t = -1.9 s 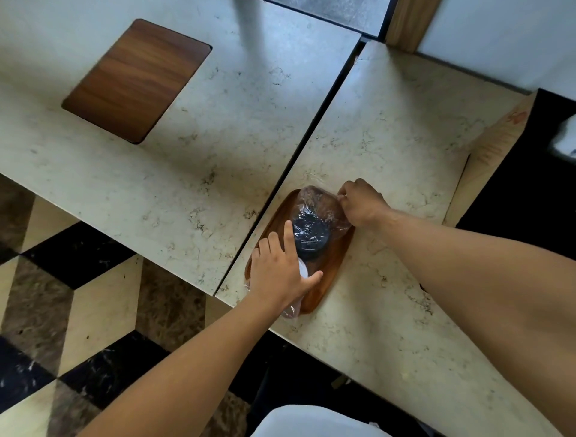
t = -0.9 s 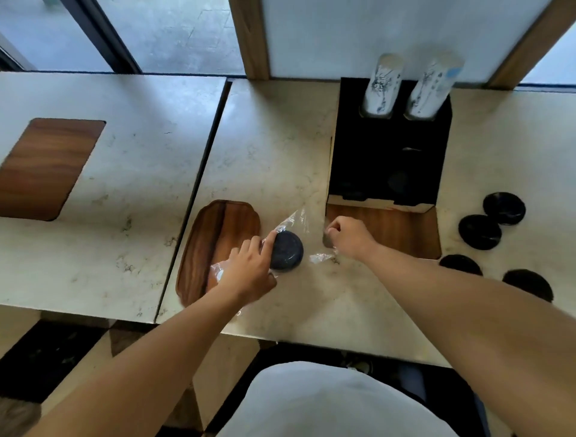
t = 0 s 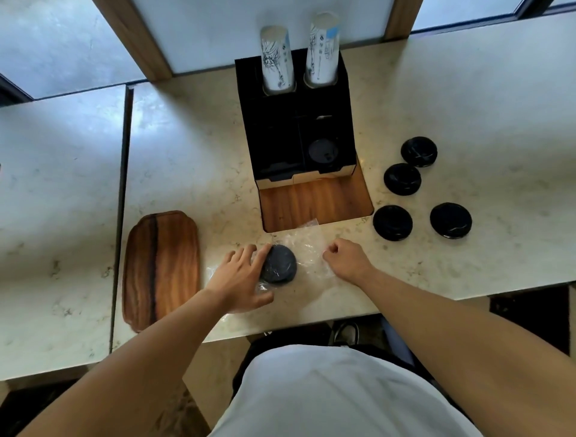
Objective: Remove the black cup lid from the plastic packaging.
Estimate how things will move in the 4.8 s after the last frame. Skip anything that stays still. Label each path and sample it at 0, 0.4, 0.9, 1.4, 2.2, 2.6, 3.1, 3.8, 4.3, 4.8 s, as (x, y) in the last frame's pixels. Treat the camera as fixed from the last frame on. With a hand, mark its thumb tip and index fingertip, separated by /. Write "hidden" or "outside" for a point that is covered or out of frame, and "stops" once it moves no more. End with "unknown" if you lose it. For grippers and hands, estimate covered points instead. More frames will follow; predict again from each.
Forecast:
clear plastic bag: (281, 263) (275, 262) (272, 269) (270, 269) (285, 269) (285, 269) (276, 265) (265, 270) (262, 270) (260, 270)
stack of black cup lids: (277, 264) (289, 263) hidden hidden hidden hidden (289, 264) (274, 266) stops
left hand: (275, 289)/(268, 242) (309, 268)/(298, 228) (307, 266)/(296, 236) (308, 268)/(296, 237) (307, 268)/(296, 236) (307, 267)/(298, 235) (309, 268)/(298, 232) (280, 290)/(254, 249) (277, 291)/(254, 258) (278, 290)/(253, 257)
right hand: (325, 252)/(328, 254) (319, 240)/(322, 242) (316, 246)/(323, 251) (315, 247)/(322, 251) (338, 246)/(343, 251) (341, 235)/(340, 234) (330, 235)/(324, 243) (305, 258)/(301, 256) (299, 264)/(300, 267) (280, 266)/(290, 265)

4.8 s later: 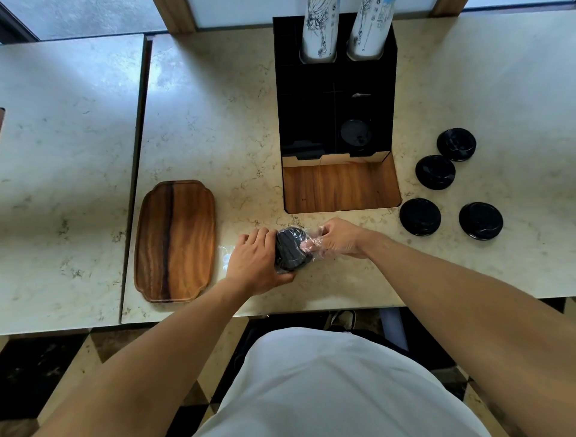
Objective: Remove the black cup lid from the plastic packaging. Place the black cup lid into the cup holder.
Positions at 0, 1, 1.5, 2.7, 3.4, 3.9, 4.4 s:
clear plastic bag: (279, 251) (286, 250) (290, 248) (294, 248) (289, 235) (290, 226) (290, 221)
stack of black cup lids: (292, 249) (322, 242) (351, 227) (352, 202) (357, 185) (371, 134) (360, 118)
left hand: (297, 274)/(272, 236) (294, 268)/(275, 237) (295, 267)/(274, 236) (294, 268)/(275, 236) (283, 254)/(272, 218) (282, 244)/(271, 206) (283, 241)/(270, 205)
right hand: (301, 249)/(310, 249) (329, 239)/(334, 236) (353, 217)/(359, 214) (359, 194)/(353, 188) (364, 180)/(360, 174) (376, 133)/(385, 121) (367, 111)/(374, 109)

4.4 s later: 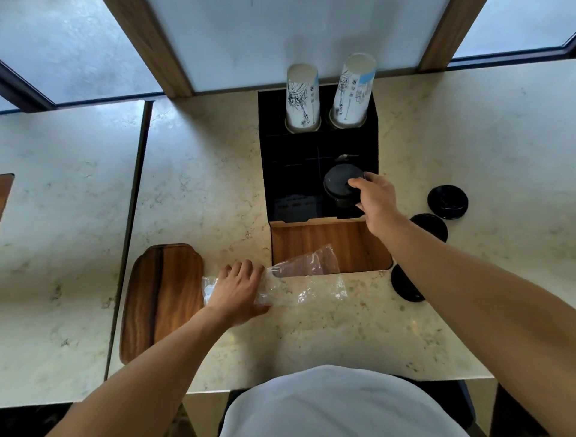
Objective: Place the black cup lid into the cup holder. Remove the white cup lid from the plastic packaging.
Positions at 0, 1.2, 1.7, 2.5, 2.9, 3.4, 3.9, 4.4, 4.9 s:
stack of white cup lids: (212, 290) (212, 291) (212, 291) (212, 291) (211, 291) (229, 296) (250, 301) (245, 303) (258, 295)
left hand: (271, 307)/(259, 267) (273, 309)/(259, 268) (273, 308)/(259, 268) (273, 308)/(259, 268) (273, 308)/(259, 268) (276, 309)/(261, 265) (277, 319)/(251, 265) (262, 322)/(240, 277) (269, 314)/(251, 273)
right hand: (351, 179)/(360, 173) (352, 181)/(360, 182) (355, 183)/(363, 170) (331, 204)/(352, 167) (331, 205)/(357, 168) (355, 208)/(363, 191) (329, 263)/(325, 264) (302, 284)/(286, 282) (272, 294)/(272, 292)

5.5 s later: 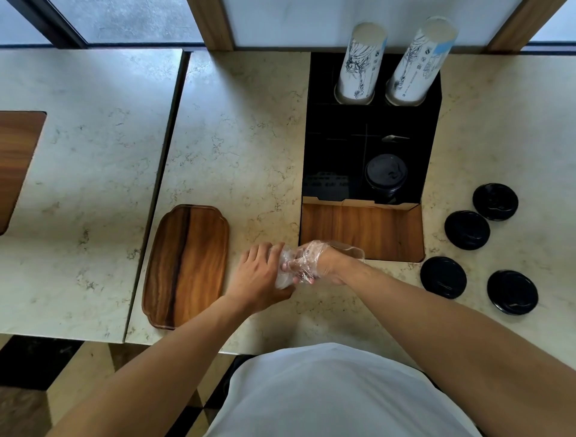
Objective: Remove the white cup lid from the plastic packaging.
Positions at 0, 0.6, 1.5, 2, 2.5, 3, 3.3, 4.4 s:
clear plastic bag: (304, 264) (312, 260) (287, 276) (291, 286) (276, 290) (255, 300) (251, 297) (252, 289)
stack of white cup lids: (284, 268) (289, 263) (332, 264) (330, 260) (327, 252) (337, 242) (329, 255) (334, 263)
left hand: (296, 285)/(277, 246) (290, 291)/(273, 242) (271, 295)/(255, 266) (304, 291)/(284, 250) (283, 294)/(273, 266) (252, 286)/(233, 287) (254, 275)/(227, 247) (310, 243)/(311, 250)
right hand: (285, 269)/(290, 267) (306, 253)/(306, 252) (345, 257)/(343, 252) (336, 247)/(330, 239) (334, 240)/(334, 230) (347, 228)/(346, 226) (335, 239)/(330, 236) (332, 246)/(323, 241)

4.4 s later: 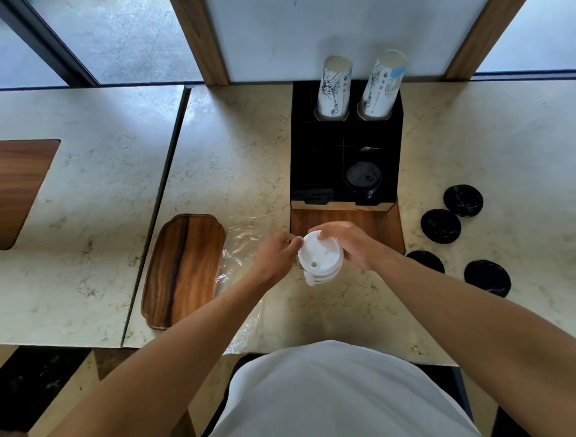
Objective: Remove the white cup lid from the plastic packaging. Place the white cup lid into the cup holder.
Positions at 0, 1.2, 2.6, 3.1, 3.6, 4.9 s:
stack of white cup lids: (320, 256) (315, 189) (312, 179) stops
left hand: (298, 238)/(299, 246) (298, 181)/(296, 187) (303, 193)/(305, 186) (307, 191)/(305, 183) stops
right hand: (317, 239)/(310, 237) (333, 175)/(337, 177) (323, 186)/(326, 175) (324, 185)/(324, 177) (327, 182)/(325, 171) (324, 186)/(326, 173)

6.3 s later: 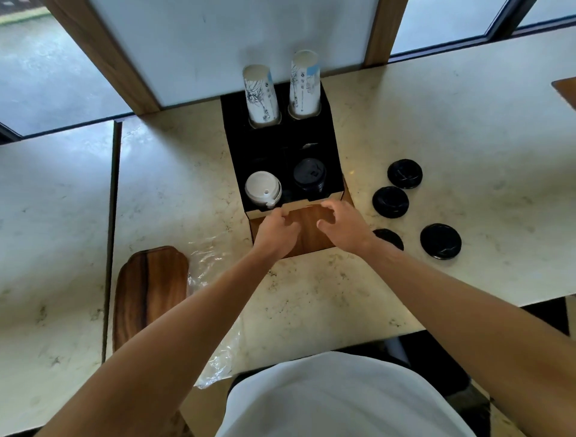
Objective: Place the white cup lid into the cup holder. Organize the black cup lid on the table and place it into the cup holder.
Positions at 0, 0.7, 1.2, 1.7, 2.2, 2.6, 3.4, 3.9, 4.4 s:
black cup lid: (386, 241) (387, 243) (382, 244) (348, 261) (368, 256) (375, 255) (350, 258) (347, 243) (350, 230)
black cup lid: (440, 241) (440, 241) (440, 241) (440, 241) (440, 241) (441, 241) (348, 255) (343, 243) (346, 232)
left hand: (297, 223)/(289, 212) (356, 241)/(347, 233) (351, 246)/(346, 244) (345, 255)/(347, 253) (364, 250)/(358, 248) (366, 246)/(363, 247) (345, 238)/(346, 243) (349, 246)/(342, 238) (349, 228)/(343, 227)
right hand: (321, 221)/(326, 203) (374, 259)/(393, 231) (370, 262)/(387, 228) (340, 280)/(356, 239) (406, 244)/(430, 227) (425, 255)/(446, 233) (357, 276)/(352, 222) (372, 235)/(367, 205) (379, 215)/(385, 189)

